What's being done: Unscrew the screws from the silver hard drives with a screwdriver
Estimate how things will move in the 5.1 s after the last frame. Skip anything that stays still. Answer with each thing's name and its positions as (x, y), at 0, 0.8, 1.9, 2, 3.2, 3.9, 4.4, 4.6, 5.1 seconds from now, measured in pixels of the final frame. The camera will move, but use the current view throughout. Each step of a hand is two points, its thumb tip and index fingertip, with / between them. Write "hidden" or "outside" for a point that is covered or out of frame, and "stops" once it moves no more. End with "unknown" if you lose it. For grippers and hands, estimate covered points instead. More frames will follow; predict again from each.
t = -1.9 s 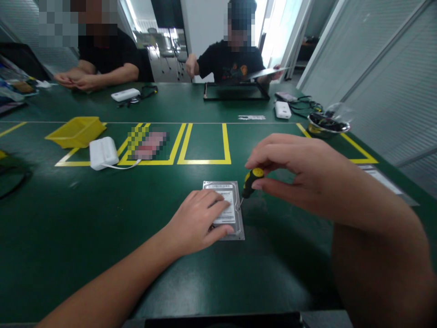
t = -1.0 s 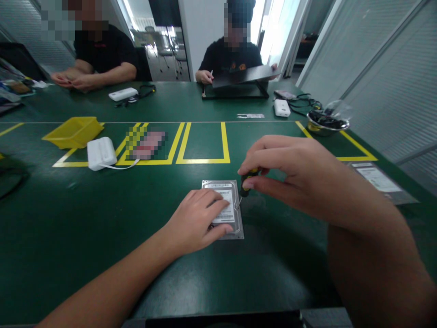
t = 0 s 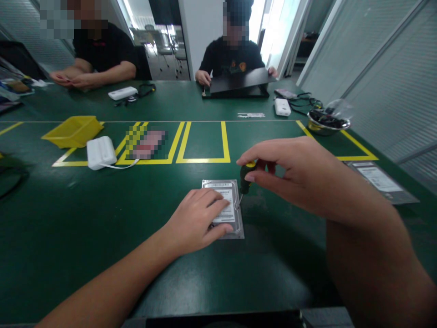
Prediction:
black and yellow screwdriver: (246, 180) (249, 186) (245, 189) (246, 188) (244, 187) (247, 183) (247, 183) (242, 183) (225, 168)
right hand: (251, 173)/(241, 169) (263, 177)/(242, 182) (268, 181)/(241, 191) (265, 178)/(239, 186) (243, 177)/(247, 179) (265, 170)/(240, 171) (251, 175)/(261, 175) (241, 176)/(257, 179) (246, 170)/(251, 174)

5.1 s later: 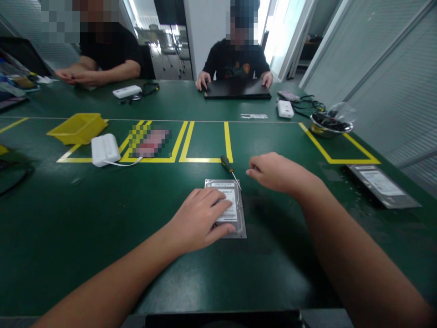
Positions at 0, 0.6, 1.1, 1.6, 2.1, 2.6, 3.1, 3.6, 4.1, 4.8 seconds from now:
black and yellow screwdriver: (229, 169) (223, 160) (262, 174) (270, 184) (267, 185) (260, 197) (255, 196) (254, 190) (256, 189) (258, 188)
left hand: (233, 228)/(232, 207) (231, 229)/(230, 208) (234, 231)/(233, 211) (240, 236)/(241, 212) (239, 236)/(241, 212) (240, 236)/(240, 213) (239, 232)/(239, 212) stops
right hand: (250, 171)/(255, 175) (215, 156)/(222, 159) (260, 173)/(265, 163) (270, 180)/(276, 172) (266, 187)/(272, 172) (263, 196)/(261, 180) (270, 192)/(251, 191) (271, 184)/(255, 180) (266, 183)/(255, 176) (277, 177)/(257, 178)

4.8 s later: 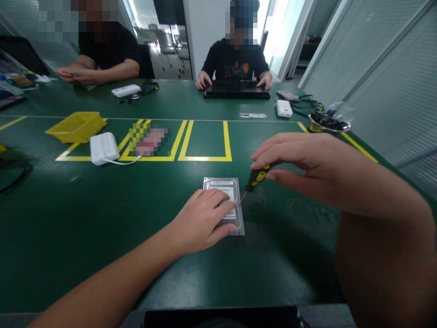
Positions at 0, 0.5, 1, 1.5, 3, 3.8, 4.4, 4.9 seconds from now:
right hand: (273, 171)/(254, 173) (273, 177)/(253, 176) (269, 182)/(260, 178) (270, 177)/(256, 174) (275, 175)/(250, 178) (236, 174)/(262, 176) (250, 169)/(272, 181) (248, 166)/(278, 182)

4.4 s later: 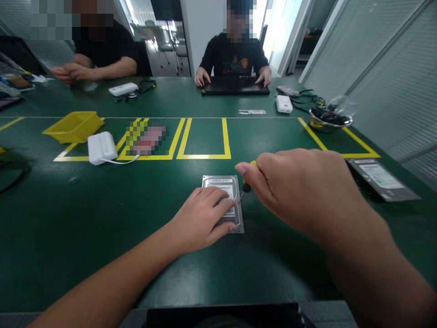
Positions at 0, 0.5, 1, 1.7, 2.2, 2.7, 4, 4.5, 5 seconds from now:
black and yellow screwdriver: (247, 184) (249, 182) (249, 181) (250, 182) (269, 166) (291, 148) (272, 171) (269, 167) (269, 167)

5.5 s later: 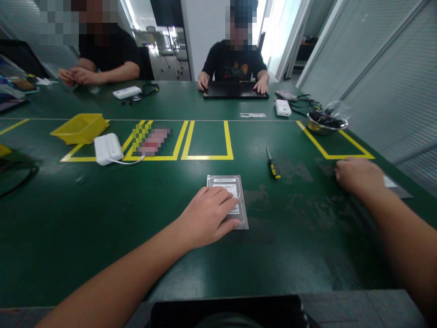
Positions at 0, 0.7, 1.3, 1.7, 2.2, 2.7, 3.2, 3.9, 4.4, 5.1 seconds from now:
left hand: (239, 222)/(240, 204) (239, 221)/(239, 200) (226, 201)/(229, 199) (228, 204)/(235, 201) (219, 194)/(223, 191) (219, 187)/(219, 190) (220, 188)/(221, 190) (207, 212)/(211, 213) (208, 220)/(212, 223) (209, 221)/(212, 223)
right hand: (336, 168)/(339, 174) (245, 191)/(246, 195) (231, 197)/(231, 202) (232, 199)/(233, 203) (233, 207)/(220, 192) (222, 239)/(223, 213) (224, 233)/(225, 214) (227, 225)/(227, 208) stops

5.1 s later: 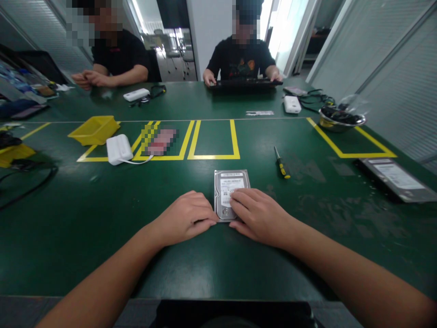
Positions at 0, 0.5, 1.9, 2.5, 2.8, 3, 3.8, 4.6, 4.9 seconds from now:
black and yellow screwdriver: (281, 164) (281, 164) (280, 162) (278, 155) (286, 143) (276, 137) (205, 188) stops
left hand: (215, 222)/(218, 224) (215, 221)/(217, 224) (212, 221)/(215, 223) (209, 221)/(213, 223) (208, 221)/(212, 223) (209, 221)/(213, 223) (209, 220)/(210, 219) (209, 220)/(207, 220) (209, 221)/(206, 221)
right hand: (232, 224)/(230, 208) (233, 224)/(230, 208) (276, 166)/(284, 161) (282, 159)/(287, 153) (292, 131)/(297, 133) (301, 110)/(290, 112) (203, 194)/(205, 185) stops

